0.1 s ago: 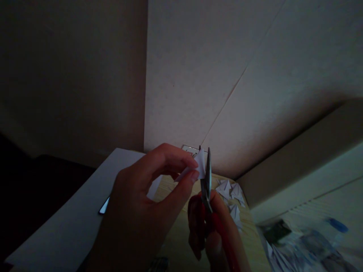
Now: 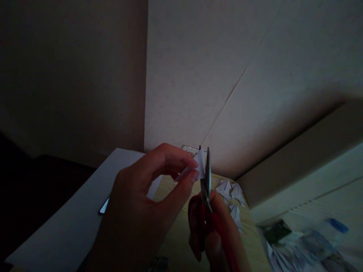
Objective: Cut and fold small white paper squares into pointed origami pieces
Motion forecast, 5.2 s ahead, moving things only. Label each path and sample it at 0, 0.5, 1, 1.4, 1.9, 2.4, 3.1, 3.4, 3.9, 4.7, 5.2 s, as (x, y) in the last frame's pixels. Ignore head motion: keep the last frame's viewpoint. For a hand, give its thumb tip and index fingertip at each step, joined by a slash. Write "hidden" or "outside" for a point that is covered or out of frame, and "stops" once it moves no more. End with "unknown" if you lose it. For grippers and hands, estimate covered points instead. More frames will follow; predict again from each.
red-handled scissors: (208, 206) (208, 206) (208, 207) (211, 206) (189, 213) (192, 223) stops
small folded white paper: (198, 166) (198, 166) (199, 167) (200, 167) (198, 163) (194, 176) (201, 184) (196, 180) (188, 163) (203, 177) (201, 175)
left hand: (187, 170)/(197, 173) (189, 170)/(199, 174) (188, 168)/(199, 172) (190, 171)/(198, 176) (198, 175)/(200, 161) (189, 168)/(192, 180) (201, 175)/(206, 179) (199, 173)/(202, 179) (197, 168)/(194, 149) (204, 185)/(211, 152) (198, 170)/(202, 174)
right hand: (215, 229)/(191, 217) (209, 229)/(190, 218) (205, 227)/(192, 217) (206, 225)/(194, 215) (191, 221)/(189, 220) (203, 186)/(195, 190) (198, 188)/(200, 196) (211, 191)/(214, 200) (241, 188)/(237, 195) (205, 178)/(206, 181) (212, 176)/(211, 186)

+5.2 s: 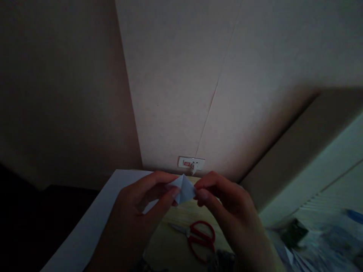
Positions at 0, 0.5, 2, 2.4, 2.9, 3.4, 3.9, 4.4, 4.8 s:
small folded white paper: (183, 190) (186, 193) (196, 198) (194, 211) (196, 213) (194, 203) (202, 202) (203, 198) (195, 210)
left hand: (180, 185)/(183, 190) (183, 190)/(187, 190) (190, 201)/(193, 203) (184, 199)/(197, 196) (192, 201)/(199, 205) (191, 200)/(197, 198) (193, 201)/(200, 208) (192, 197)/(199, 207) (191, 196)/(195, 212)
right hand: (194, 189)/(194, 200) (191, 199)/(198, 204) (201, 198)/(196, 207) (199, 204)/(193, 216) (199, 205)/(194, 210) (195, 204)/(198, 213) (213, 189)/(215, 199) (212, 191)/(211, 198) (210, 194)/(208, 187)

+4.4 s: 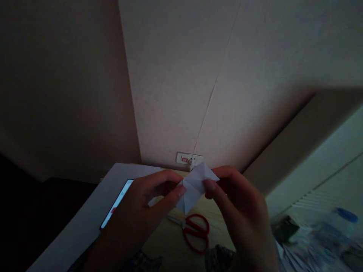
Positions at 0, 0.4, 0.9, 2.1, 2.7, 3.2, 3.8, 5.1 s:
small folded white paper: (195, 186) (186, 196) (191, 193) (184, 195) (181, 192) (182, 193) (187, 197) (197, 199)
left hand: (184, 185)/(191, 194) (184, 183)/(187, 198) (187, 184)/(198, 186) (178, 178)/(187, 184) (177, 179)/(181, 174) (180, 180)/(180, 171) (187, 193)/(195, 181) (196, 196)/(201, 182)
right hand: (204, 180)/(202, 186) (201, 183)/(200, 175) (205, 183)/(204, 186) (200, 190)/(186, 196) (202, 185)/(191, 186) (194, 190)/(187, 194) (191, 188)/(189, 199) (194, 189)/(200, 194)

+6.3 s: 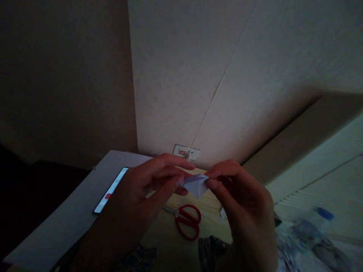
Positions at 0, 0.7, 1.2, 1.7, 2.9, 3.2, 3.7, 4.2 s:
left hand: (186, 174)/(196, 172) (186, 173)/(192, 174) (190, 173)/(189, 188) (192, 180)/(190, 173) (187, 173)/(189, 181) (190, 172)/(198, 183) (191, 176)/(199, 181) (188, 171)/(191, 181)
right hand: (206, 177)/(207, 181) (195, 180)/(194, 184) (194, 179)/(198, 189) (204, 174)/(203, 191) (198, 179)/(199, 188) (200, 176)/(203, 186) (200, 174)/(203, 178) (194, 184)/(197, 187)

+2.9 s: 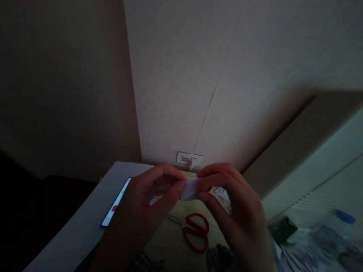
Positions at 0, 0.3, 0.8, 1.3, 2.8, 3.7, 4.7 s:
left hand: (186, 181)/(187, 189) (188, 179)/(195, 190) (190, 184)/(197, 188) (186, 179)/(189, 189) (190, 175)/(194, 185) (183, 178)/(192, 177) (192, 186)/(195, 188)
right hand: (197, 186)/(197, 195) (198, 183)/(201, 192) (199, 181)/(201, 185) (193, 191)/(196, 194) (200, 180)/(205, 184) (190, 197)/(190, 182) (193, 197)/(191, 200)

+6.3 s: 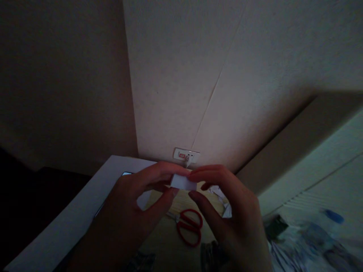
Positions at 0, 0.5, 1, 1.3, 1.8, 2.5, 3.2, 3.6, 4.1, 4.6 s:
small folded white paper: (183, 183) (183, 180) (185, 186) (185, 188) (186, 199) (187, 189) (178, 184) (182, 184) (182, 183) (181, 190)
left hand: (176, 184)/(188, 178) (177, 181)/(189, 172) (182, 180)/(193, 180) (179, 182)/(189, 179) (181, 191)/(190, 194) (180, 184)/(187, 176) (179, 182)/(178, 183) (181, 182)/(180, 186) (178, 181)/(179, 183) (177, 186)/(184, 188)
right hand: (191, 188)/(189, 183) (191, 183)/(190, 187) (186, 193)/(189, 195) (185, 197)/(190, 196) (194, 205)/(193, 211) (198, 197)/(191, 187) (185, 186)/(185, 195) (197, 181)/(193, 194) (194, 183)/(188, 190) (189, 189)/(181, 197)

